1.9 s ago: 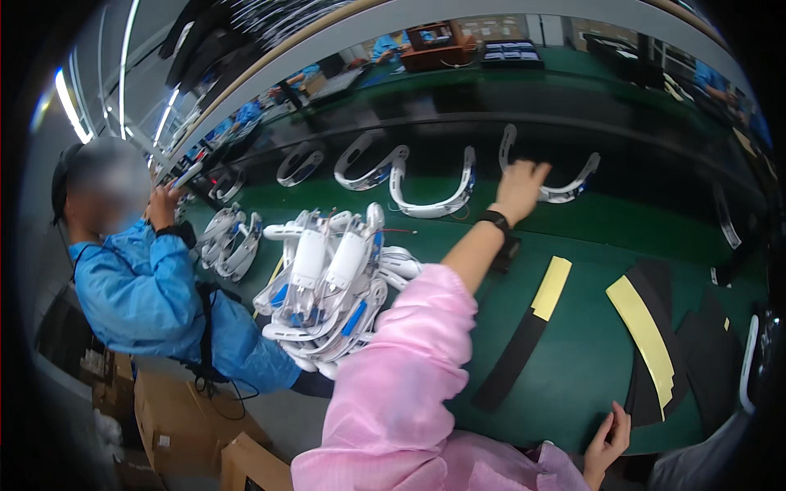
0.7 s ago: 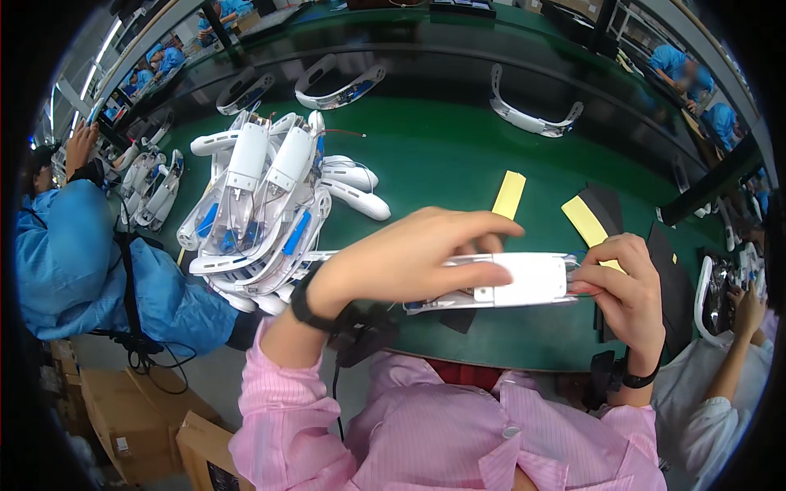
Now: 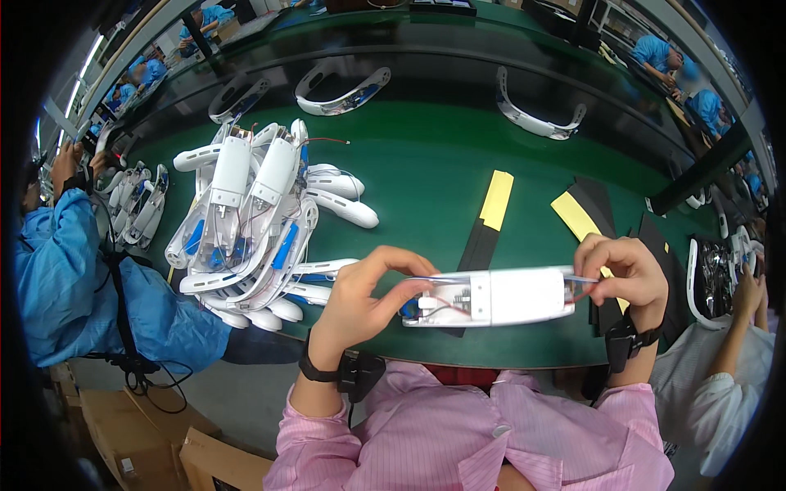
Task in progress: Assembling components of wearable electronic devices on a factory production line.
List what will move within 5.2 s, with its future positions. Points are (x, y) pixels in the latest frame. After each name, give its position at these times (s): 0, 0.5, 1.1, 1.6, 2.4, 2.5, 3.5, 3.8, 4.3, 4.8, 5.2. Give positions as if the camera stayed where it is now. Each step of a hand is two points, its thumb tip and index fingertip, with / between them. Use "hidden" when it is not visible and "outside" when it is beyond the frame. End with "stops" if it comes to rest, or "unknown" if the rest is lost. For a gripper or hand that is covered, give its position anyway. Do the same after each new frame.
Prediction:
white U-shaped neck fan: (501, 297) (511, 297) (517, 257) (544, 276) (534, 298) (534, 300) (575, 306) (577, 221) (460, 73) (92, 52) (134, 273)
left hand: (425, 288)/(419, 272) (439, 288)/(432, 273) (463, 293)/(460, 237) (545, 259)/(539, 289) (523, 243)/(527, 239) (521, 242)/(523, 241) (529, 246)/(536, 266) (523, 223)/(518, 232) (486, 216)/(476, 202) (156, 291)/(230, 174) (149, 348)/(180, 311)
right hand: (588, 285)/(589, 279) (582, 261)/(577, 264) (587, 220)/(580, 235) (601, 246)/(597, 237) (554, 331)/(545, 323) (550, 336)/(541, 327) (510, 365)/(509, 339) (501, 335)/(521, 289) (463, 225)/(459, 210) (466, 486)/(459, 480) (401, 466)/(400, 467)

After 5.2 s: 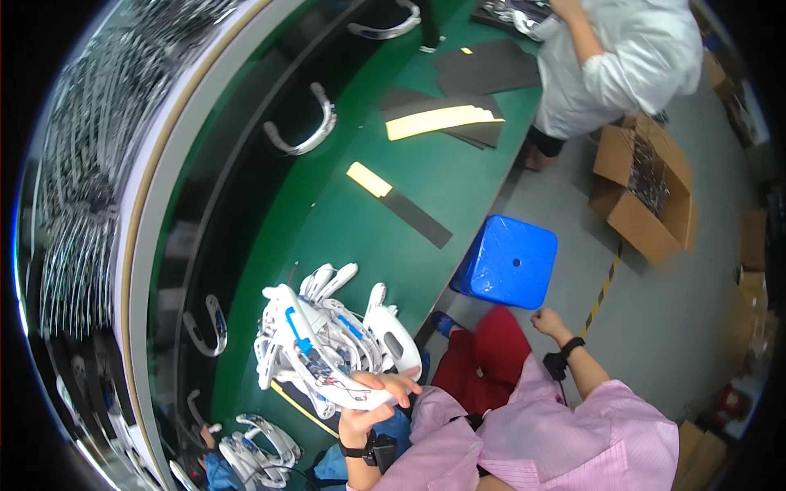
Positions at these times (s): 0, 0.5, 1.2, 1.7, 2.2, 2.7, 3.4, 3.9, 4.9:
white U-shaped neck fan: (362, 393) (419, 263) (280, 175) (288, 155) stops
white U-shaped neck fan: (309, 144) (309, 144) (309, 144) (347, 86) (397, 171) (389, 262) (378, 258) (375, 238) (385, 226)
left hand: (391, 413)/(379, 385) (456, 299)/(441, 267) (284, 208)/(267, 192) (350, 115)/(341, 111) (405, 229)/(394, 219) (409, 283)/(399, 270) (406, 298)/(378, 291) (393, 294)/(392, 295) (426, 234)/(430, 244)
right hand: (533, 320)/(534, 321) (599, 328)/(597, 335) (525, 237)/(526, 239) (444, 239)/(446, 236) (491, 156)/(474, 149) (439, 226)/(430, 218) (428, 208)/(424, 207) (416, 189)/(414, 192) (421, 185)/(416, 192)

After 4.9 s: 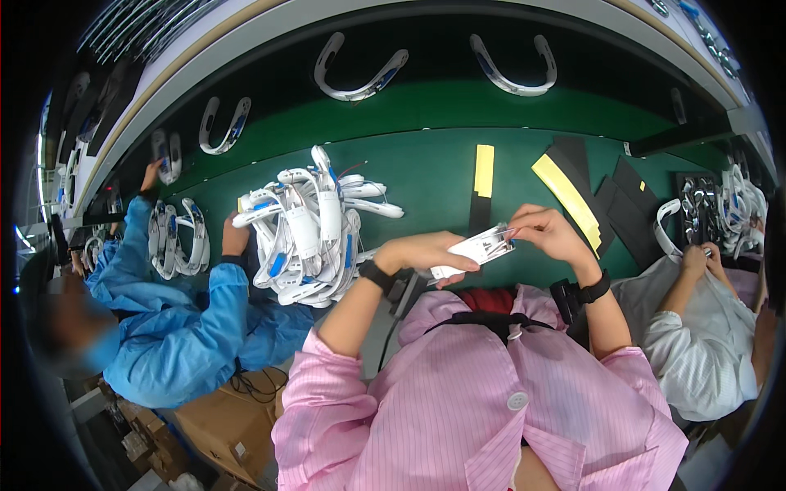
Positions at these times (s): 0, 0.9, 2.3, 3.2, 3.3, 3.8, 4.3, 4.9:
white U-shaped neck fan: (473, 252) (497, 241) (501, 224) (431, 53) (430, 75) stops
white U-shaped neck fan: (352, 95) (352, 95) (352, 95) (352, 95) (352, 95) (507, 190) (476, 237) (472, 234)
left hand: (479, 273)/(470, 274) (476, 240)/(469, 225) (471, 226)/(465, 211) (424, 82)/(426, 72) (437, 83)/(439, 77) (500, 180)/(506, 174) (469, 237)/(472, 231) (438, 260)/(444, 227)
right hand: (515, 235)/(506, 234) (500, 243)/(495, 241) (505, 246)/(506, 229) (558, 245)/(549, 235) (560, 243)/(550, 232) (550, 207)/(552, 186) (511, 225)/(511, 215) (527, 230)/(520, 227)

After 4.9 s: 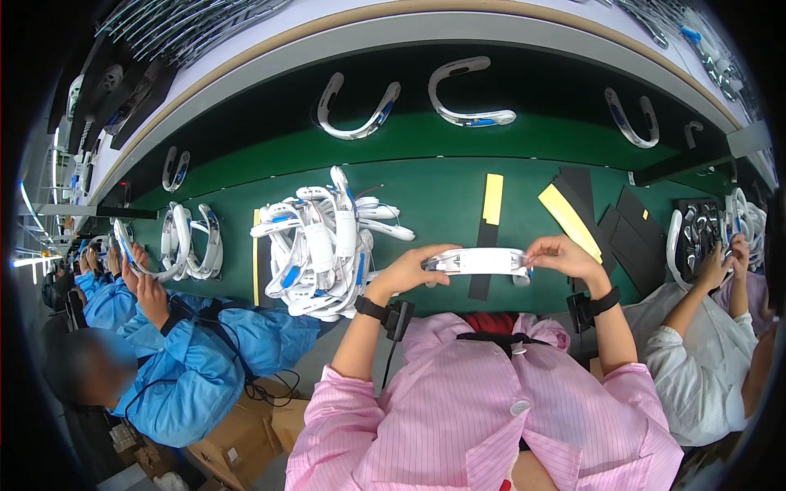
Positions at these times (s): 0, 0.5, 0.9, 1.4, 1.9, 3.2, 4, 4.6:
white U-shaped neck fan: (481, 260) (486, 267) (496, 283) (541, 294) (529, 266) (549, 268) (479, 124) (450, 111)
white U-shaped neck fan: (352, 134) (352, 134) (352, 134) (352, 134) (352, 134) (352, 134) (352, 134) (527, 230)
left hand: (449, 283)/(455, 252) (444, 267)/(445, 261) (448, 276)/(449, 266) (537, 302)/(539, 297) (524, 263)/(523, 249) (517, 238)/(518, 252) (443, 124)/(449, 112) (507, 238)/(508, 236)
right hand: (533, 259)/(527, 255) (533, 268)/(524, 268) (545, 279)/(541, 281) (558, 278)/(554, 271) (528, 265)/(524, 261) (521, 309)/(516, 298) (563, 299)/(556, 290) (536, 256)/(541, 242)

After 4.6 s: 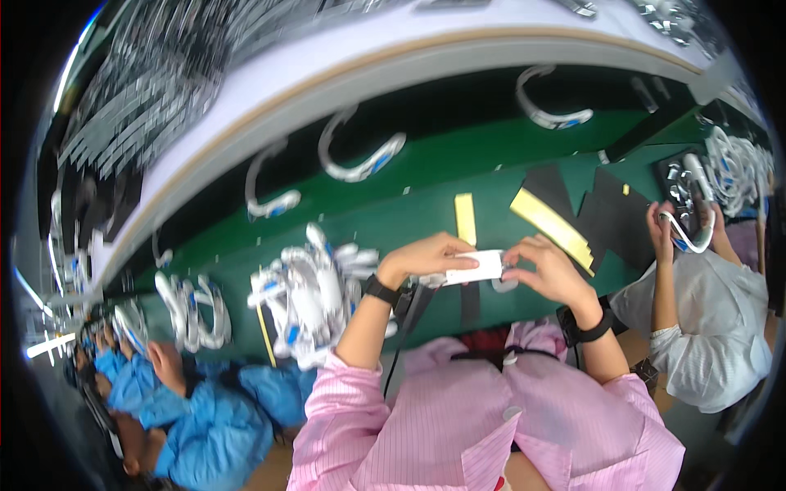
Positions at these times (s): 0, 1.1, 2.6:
white U-shaped neck fan: (473, 266) (451, 286) (472, 323)
left hand: (474, 265)/(478, 260) (406, 305)/(402, 299) (479, 344)/(463, 335)
right hand: (508, 275)/(511, 260) (492, 289)/(497, 281) (494, 327)/(491, 320)

